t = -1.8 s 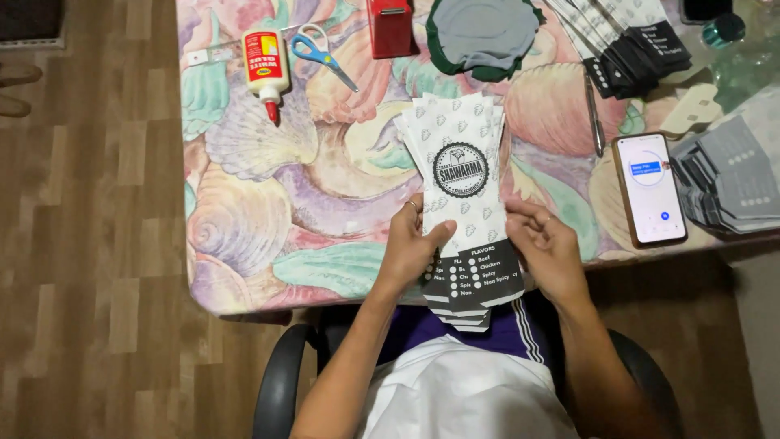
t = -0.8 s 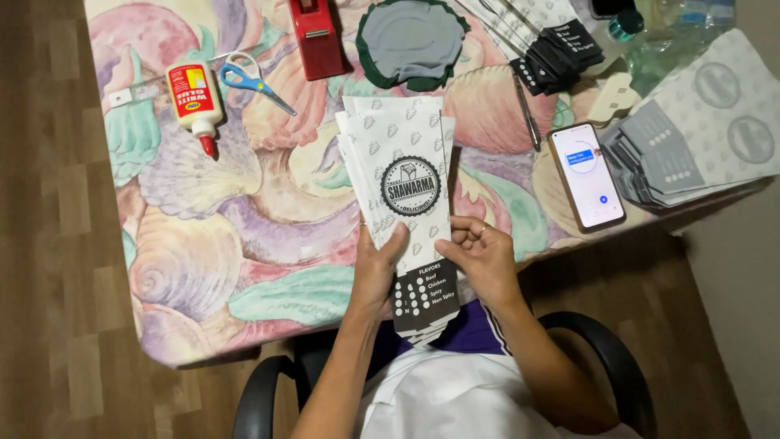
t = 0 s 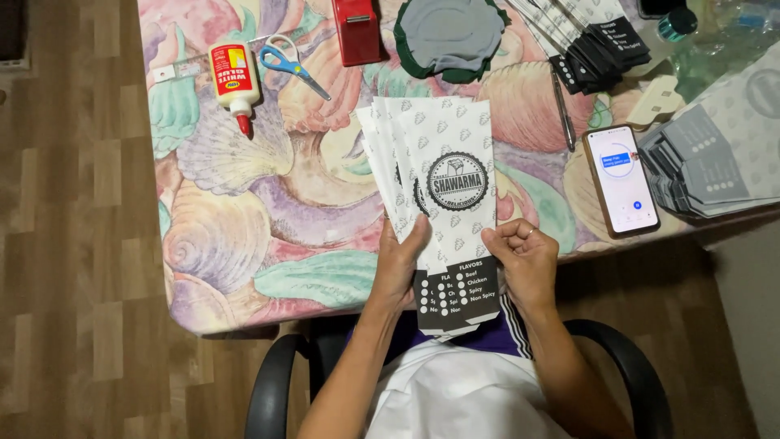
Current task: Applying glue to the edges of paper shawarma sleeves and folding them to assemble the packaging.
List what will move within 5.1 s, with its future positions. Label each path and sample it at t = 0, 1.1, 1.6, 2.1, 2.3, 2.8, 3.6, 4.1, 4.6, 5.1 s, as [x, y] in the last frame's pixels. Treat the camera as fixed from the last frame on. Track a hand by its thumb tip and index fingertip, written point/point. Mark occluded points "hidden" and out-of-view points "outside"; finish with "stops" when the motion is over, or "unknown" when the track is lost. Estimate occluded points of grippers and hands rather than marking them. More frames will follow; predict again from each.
thin stack of shawarma paper sleeves: [444, 210] [449, 213] [448, 215] [425, 220] [423, 219] [430, 220] [440, 219] [437, 217] [428, 213] [440, 216]
single shawarma paper sleeve: [461, 205] [471, 201] [471, 204] [487, 201] [487, 196] [520, 185] stops
left hand: [430, 218]/[418, 199] [452, 227]/[426, 197] [435, 218]/[419, 196] [403, 225]/[408, 233] [412, 225]/[409, 233] [387, 217]/[387, 245] [415, 225]/[395, 205] [414, 220]/[393, 204] [416, 218]/[387, 202] [449, 234]/[390, 193]
right hand: [486, 230]/[493, 235] [490, 224]/[499, 227] [497, 224]/[503, 228] [510, 223]/[515, 226] [493, 234]/[512, 221] [522, 223]/[548, 203] [496, 264]/[506, 240] [491, 258]/[498, 244] [490, 249]/[500, 233] [518, 239]/[558, 207]

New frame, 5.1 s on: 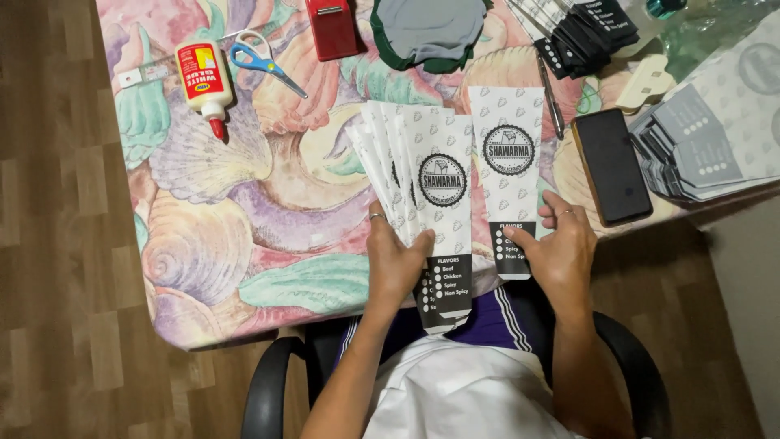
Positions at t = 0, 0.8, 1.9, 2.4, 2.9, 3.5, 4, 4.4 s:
thin stack of shawarma paper sleeves: [427, 213] [419, 216] [385, 193] [399, 238] [422, 247] [441, 242] stops
single shawarma paper sleeve: [509, 178] [472, 182] hidden hidden hidden hidden hidden hidden
left hand: [436, 232]/[374, 192] [425, 220]/[400, 198] [405, 219]/[381, 194] [313, 244]/[274, 222] [378, 255]/[379, 208] [377, 248]/[378, 216] [379, 249]/[381, 210] [377, 250]/[381, 210]
right hand: [508, 232]/[548, 197] [487, 222]/[500, 206] [429, 258]/[437, 214] [492, 233]/[482, 223] [508, 243]/[498, 220] [518, 244]/[532, 207] [511, 253]/[526, 210] [531, 250]/[554, 207]

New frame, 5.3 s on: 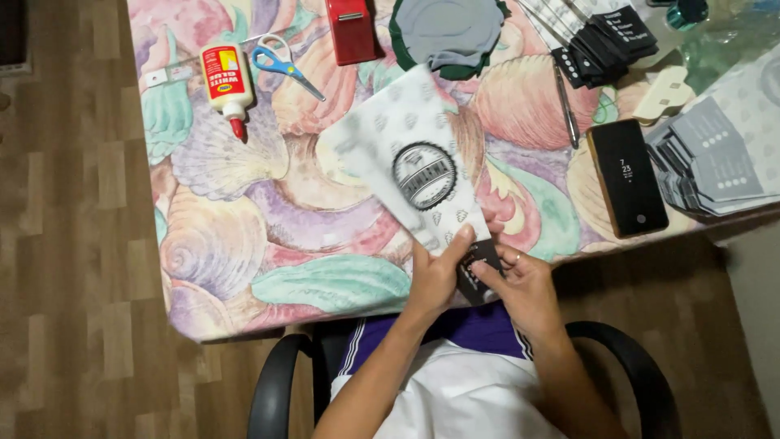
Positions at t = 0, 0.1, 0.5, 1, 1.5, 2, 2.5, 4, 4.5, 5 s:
thin stack of shawarma paper sleeves: [427, 189] [431, 189] [469, 207] [462, 209] [384, 173] [287, 184] [255, 186] [208, 207] stops
thick stack of shawarma paper sleeves: [585, 24] [585, 24] [585, 24] [585, 24] [585, 24] [568, 1] [563, 5] outside [369, 180] [381, 178]
left hand: [495, 228]/[470, 200] [483, 228]/[461, 211] [490, 258]/[465, 238] [486, 249]/[467, 234] [388, 203]/[387, 195] [300, 204]/[285, 191] [270, 206]/[249, 196] [225, 229]/[165, 216] [357, 223]/[371, 177] [406, 203]/[401, 189]
right hand: [478, 259]/[483, 247] [494, 249]/[498, 238] [496, 226]/[508, 220] [493, 223]/[502, 219] [582, 61]/[601, 33] outside [555, 4]/outside outside [398, 215]/[405, 128] [430, 234]/[429, 151]

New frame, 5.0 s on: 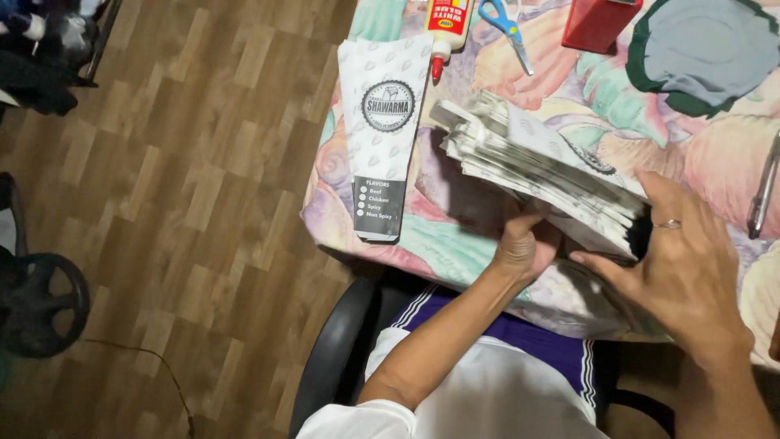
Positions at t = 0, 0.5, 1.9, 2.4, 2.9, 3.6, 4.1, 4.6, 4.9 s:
thick stack of shawarma paper sleeves: [548, 177] [569, 207] [627, 217] [608, 227] outside [705, 187] [682, 178] outside outside
left hand: [556, 212]/[556, 196] [503, 206]/[461, 127] [534, 223]/[531, 142] [523, 218]/[524, 161] [680, 268]/[763, 146] [674, 243]/[690, 98] [676, 264]/[670, 110] [674, 250]/[689, 127] [672, 256]/[686, 127]
right hand: [586, 256]/[643, 178] [660, 271]/[649, 205] [530, 271]/[642, 174] [574, 270]/[647, 179] [735, 205]/[731, 193] [570, 245]/[592, 215] [604, 248]/[584, 224] [718, 382]/outside [711, 345]/outside

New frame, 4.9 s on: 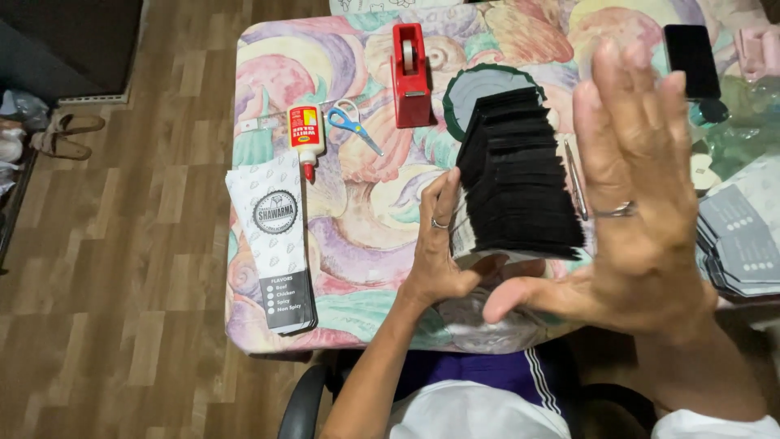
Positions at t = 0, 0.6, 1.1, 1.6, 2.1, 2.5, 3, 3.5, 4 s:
left hand: [501, 259]/[453, 172] [498, 257]/[453, 172] [501, 250]/[451, 165] [500, 251]/[452, 163] [500, 247]/[451, 162] [482, 255]/[455, 167] [490, 255]/[459, 169] [493, 255]/[453, 163] [480, 256]/[448, 162]
right hand: [477, 322]/[549, 104] [539, 145]/[540, 139] [544, 154]/[526, 138] [546, 172]/[540, 157] [580, 244]/[533, 92] [537, 128]/[536, 106] [523, 111]/[538, 112] [549, 244]/[500, 111] [618, 235]/[569, 74]

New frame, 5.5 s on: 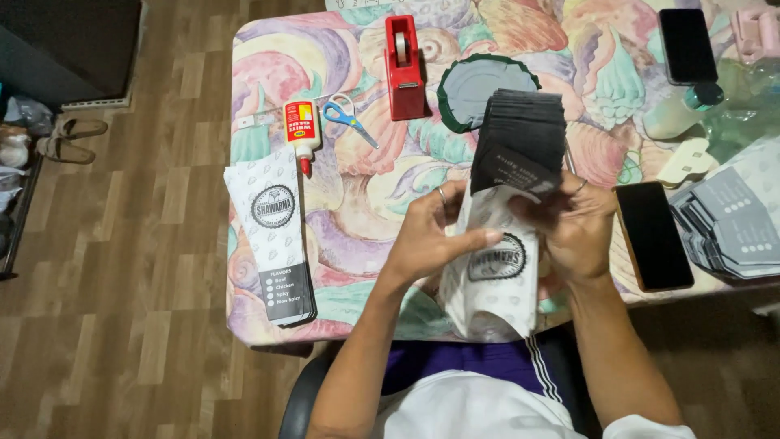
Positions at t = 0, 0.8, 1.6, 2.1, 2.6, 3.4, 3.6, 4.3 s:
thick stack of shawarma paper sleeves: [503, 219] [473, 283] [451, 289] [459, 292] [447, 289] [419, 293] [405, 288] [422, 286]
single shawarma paper sleeve: hidden hidden hidden hidden hidden [467, 279] [486, 248] [489, 241]
left hand: [504, 236]/[489, 187] [477, 305]/[476, 271] [443, 279]/[447, 265] [464, 284]/[431, 241] [476, 325]/[471, 266] [436, 293]/[426, 249] [403, 295]/[400, 258] [406, 302]/[408, 279]
right hand: [499, 203]/[517, 177] [473, 272]/[478, 256] [458, 277]/[468, 248] [474, 273]/[457, 267] [462, 275]/[461, 265] [458, 262]/[477, 252] [483, 237]/[507, 218] [504, 237]/[515, 232]

